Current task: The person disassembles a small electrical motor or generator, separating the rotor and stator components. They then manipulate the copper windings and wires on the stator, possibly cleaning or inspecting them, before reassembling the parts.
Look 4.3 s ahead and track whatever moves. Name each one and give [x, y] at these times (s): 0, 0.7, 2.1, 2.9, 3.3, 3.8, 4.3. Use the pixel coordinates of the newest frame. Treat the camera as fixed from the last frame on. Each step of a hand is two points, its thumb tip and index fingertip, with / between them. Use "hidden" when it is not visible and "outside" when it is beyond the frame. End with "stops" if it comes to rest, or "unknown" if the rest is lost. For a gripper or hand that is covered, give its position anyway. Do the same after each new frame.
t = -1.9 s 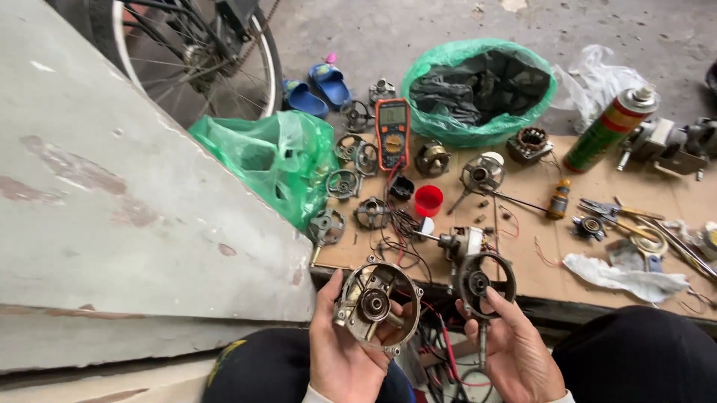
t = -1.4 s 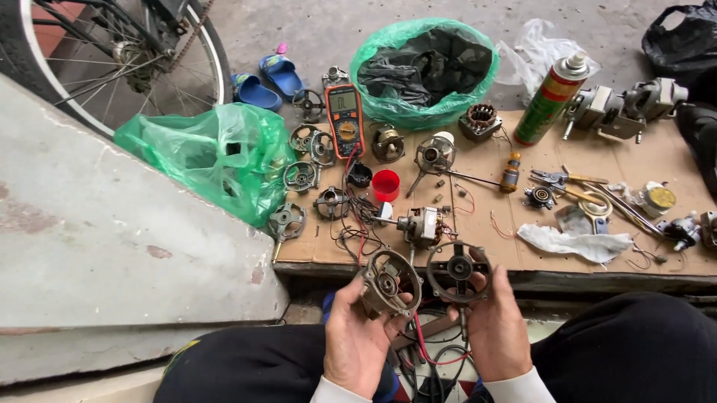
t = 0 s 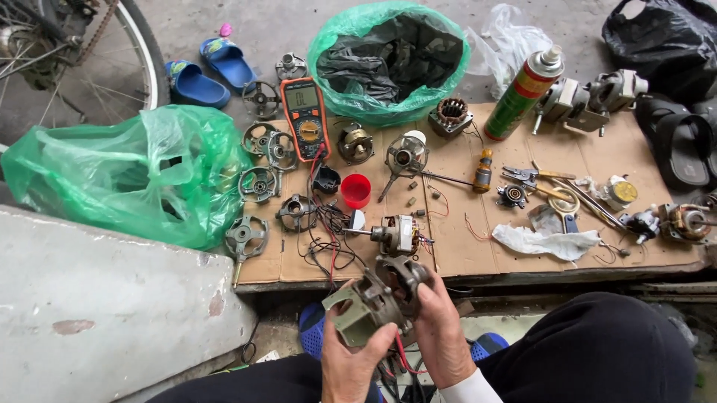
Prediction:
metal motor housing with olive mounting bracket: [364, 310] [359, 307] [387, 309] [374, 273] [372, 266] [382, 264] [369, 239]
dark round motor end cover: [403, 280] [395, 288] [421, 294] [475, 236] stops
stator with copper windings and wires: [404, 234] [404, 234] [404, 234] [404, 234] [405, 230] [424, 227] [452, 222]
rotor with long steel shaft: [380, 233] [380, 233] [380, 233] [380, 233] [381, 228] [402, 222] [425, 211]
gray metal motor end cover with rod: [390, 234] [390, 234] [390, 234] [390, 234] [391, 229] [410, 224] [432, 216]
left hand: [391, 329]/[354, 287] [385, 310]/[363, 297] [390, 316]/[391, 296] [367, 270]/[366, 265] [353, 253]/[367, 247] [367, 253]/[378, 246] [382, 224]/[356, 229]
right hand: [422, 288]/[403, 268] [419, 280]/[399, 278] [440, 292]/[441, 288] [402, 261]/[410, 208] [400, 256]/[407, 210] [417, 252]/[425, 208] [439, 245]/[458, 210]

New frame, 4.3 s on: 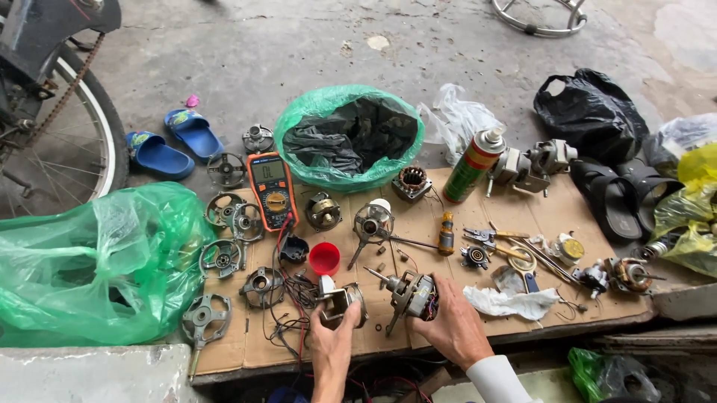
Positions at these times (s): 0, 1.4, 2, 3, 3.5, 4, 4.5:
metal motor housing with olive mounting bracket: [342, 305] hidden hidden [311, 314] [311, 314] [311, 314] [323, 306]
stator with copper windings and wires: [422, 297] [431, 317] [404, 305] stops
rotor with long steel shaft: [395, 287] [393, 295] [329, 318] [375, 359] [423, 348] [459, 340] [434, 364]
gray metal motor end cover with rod: [403, 292] [383, 297] [320, 322] [326, 349] [338, 180] [371, 113] hidden
left hand: [354, 304]/[327, 306] [378, 283]/[376, 287] [289, 316]/[305, 302] [308, 313]/[334, 316] [315, 162]/[333, 176] [328, 154]/[330, 157] [326, 317]/[314, 304]
right hand: [412, 320]/[428, 281] [420, 343]/[439, 290] [397, 329]/[413, 288] [361, 379]/[381, 353] unknown

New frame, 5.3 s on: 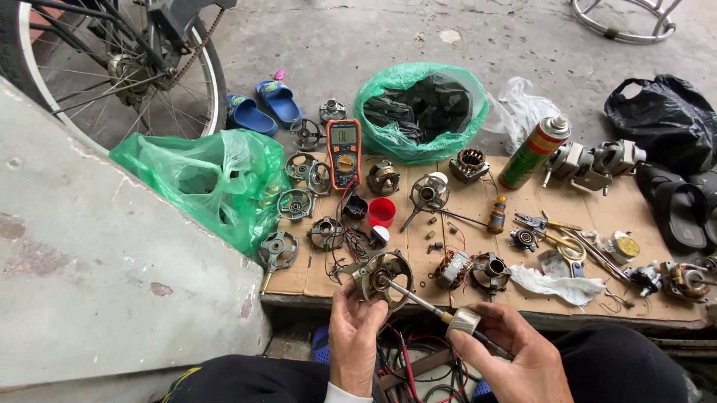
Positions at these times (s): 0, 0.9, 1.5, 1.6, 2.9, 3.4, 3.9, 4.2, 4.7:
metal motor housing with olive mounting bracket: [382, 279] [391, 294] [396, 295] [397, 296] [380, 293] [391, 290] [353, 274] [384, 269] [378, 280]
rotor with long steel shaft: [463, 324] [425, 311] [437, 315] [440, 316] [428, 316] [448, 319] [525, 288] [449, 257] [421, 275]
left hand: [381, 304]/[364, 281] [389, 320]/[374, 292] [405, 328]/[386, 300] [405, 327]/[386, 300] [375, 278]/[387, 276] [389, 275]/[398, 269] [315, 257]/[371, 264] [343, 250]/[387, 252] [339, 262]/[376, 253]
right hand: [451, 329]/[470, 309] [415, 334]/[437, 292] [440, 306]/[437, 311] [441, 302]/[438, 311] [420, 322]/[422, 313] [435, 332]/[440, 322] [487, 285]/[497, 255] [440, 284]/[459, 236] [412, 291]/[426, 254]

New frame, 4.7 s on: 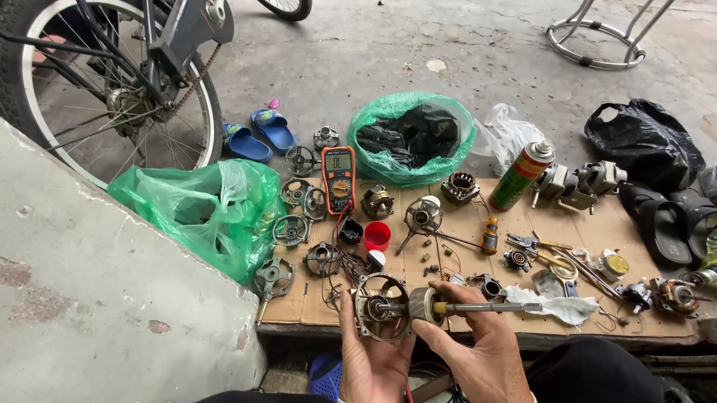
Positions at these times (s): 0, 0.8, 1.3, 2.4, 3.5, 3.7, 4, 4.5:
metal motor housing with olive mounting bracket: [381, 308] [384, 319] [374, 320] [363, 322] [365, 324] [367, 328] stops
stator with copper windings and wires: [450, 293] [450, 293] [450, 293] [450, 291] [480, 308] [473, 313] [463, 313] [441, 322]
rotor with long steel shaft: [426, 306] [400, 317] [388, 314] [370, 316] [379, 319] [380, 323] [379, 325] [386, 326]
left hand: [344, 294]/[380, 283] [358, 310]/[384, 302] [351, 318]/[384, 303] [335, 316]/[359, 311] [344, 314]/[360, 313] [346, 316]/[362, 317] [345, 317]/[363, 318] [354, 317]/[368, 320]
right hand: [419, 323]/[429, 284] [400, 334]/[404, 304] [385, 330]/[394, 319] [439, 310]/[463, 274] [476, 337]/[489, 275] [473, 343]/[481, 282] [473, 343]/[471, 288] [458, 354]/[440, 300]

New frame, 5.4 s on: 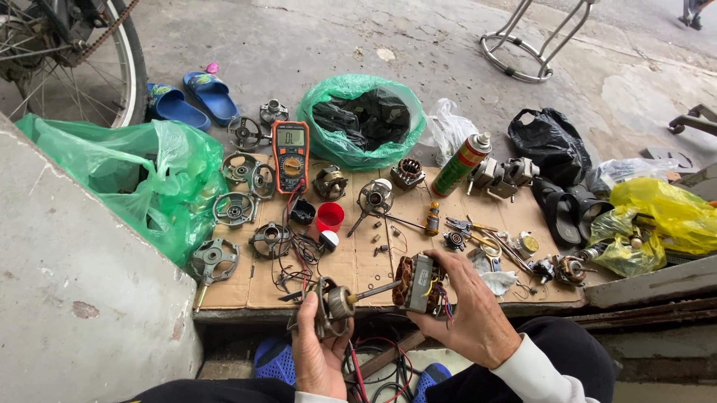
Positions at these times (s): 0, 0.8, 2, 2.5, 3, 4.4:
metal motor housing with olive mounting bracket: [325, 308] [317, 311] [306, 308] [313, 311] [313, 309] [313, 304]
stator with copper windings and wires: [419, 284] [431, 271] [378, 273] [378, 273] [378, 273] [393, 268]
rotor with long steel shaft: [339, 302] [327, 303] [313, 301] [319, 303] [319, 302] [329, 296]
left hand: [311, 295]/[320, 295] [291, 300]/[306, 302] [281, 300]/[306, 299] [284, 301]/[308, 308] [285, 299]/[305, 303] [307, 293]/[299, 309]
right hand: [411, 314]/[427, 251] [415, 267]/[455, 247] unknown

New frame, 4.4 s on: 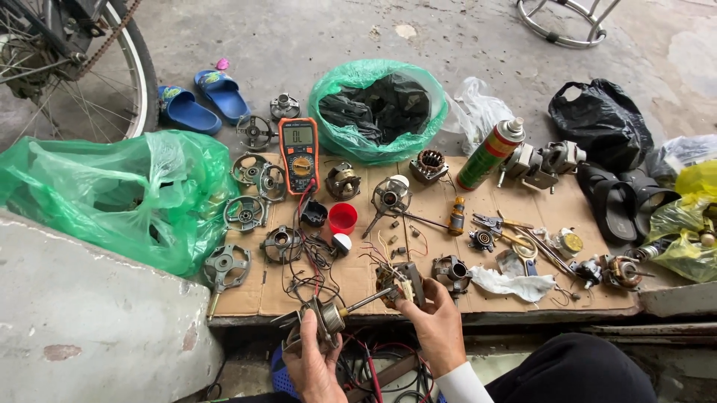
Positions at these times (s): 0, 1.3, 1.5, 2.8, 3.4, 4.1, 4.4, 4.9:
metal motor housing with olive mounting bracket: [315, 325] [344, 338] [345, 343] [357, 340] [345, 320] [330, 310] [328, 314] [328, 316]
stator with copper windings and wires: [401, 287] [364, 333] [368, 340] [391, 338] [403, 318] [386, 308] [376, 312] [378, 313]
rotor with long steel shaft: [333, 316] [378, 328] [386, 335] [395, 341] [386, 321] [362, 310] [356, 314] [357, 317]
left hand: [307, 315]/[301, 328] [321, 336]/[362, 307] [325, 337]/[383, 312] [340, 316]/[366, 317] [351, 320]/[342, 314] [342, 308]/[310, 320] [338, 315]/[314, 328] [334, 313]/[328, 303]
right hand: [397, 299]/[414, 279] [377, 366]/[384, 341] [384, 398]/[387, 347] [388, 377]/[411, 301] [408, 334]/[409, 286] [390, 310]/[369, 304] [380, 312]/[365, 308] [383, 312]/[366, 307]

